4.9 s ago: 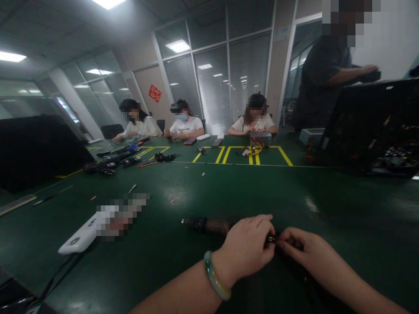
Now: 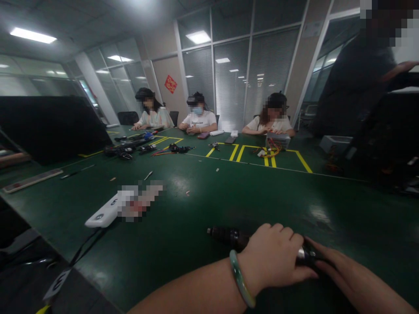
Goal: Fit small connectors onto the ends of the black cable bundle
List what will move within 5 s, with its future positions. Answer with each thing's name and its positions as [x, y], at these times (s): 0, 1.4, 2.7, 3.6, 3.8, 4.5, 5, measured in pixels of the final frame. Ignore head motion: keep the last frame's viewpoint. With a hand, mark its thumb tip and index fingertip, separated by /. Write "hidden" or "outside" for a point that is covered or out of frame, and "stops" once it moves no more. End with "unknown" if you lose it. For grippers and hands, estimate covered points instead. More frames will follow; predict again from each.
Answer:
black cylindrical electric screwdriver with cable: [257, 242] [250, 228] stops
left hand: [328, 282]/[300, 247] [292, 250]/[291, 244] [292, 258]/[294, 243] [299, 258]/[300, 252] [299, 259]/[298, 252] [302, 261]/[299, 257] [301, 262]/[300, 258]
right hand: [319, 259]/[305, 244] [313, 254]/[311, 262] [312, 268]/[314, 273] [321, 249]/[317, 250] [317, 259]/[316, 263] [310, 263]/[311, 269] [310, 264]/[309, 268]

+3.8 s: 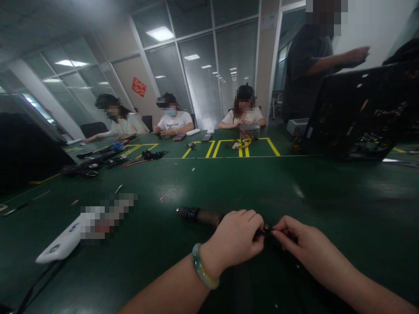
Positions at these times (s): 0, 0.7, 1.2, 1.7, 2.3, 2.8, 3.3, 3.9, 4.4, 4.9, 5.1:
right hand: [277, 233]/[277, 237] [271, 238]/[273, 244] stops

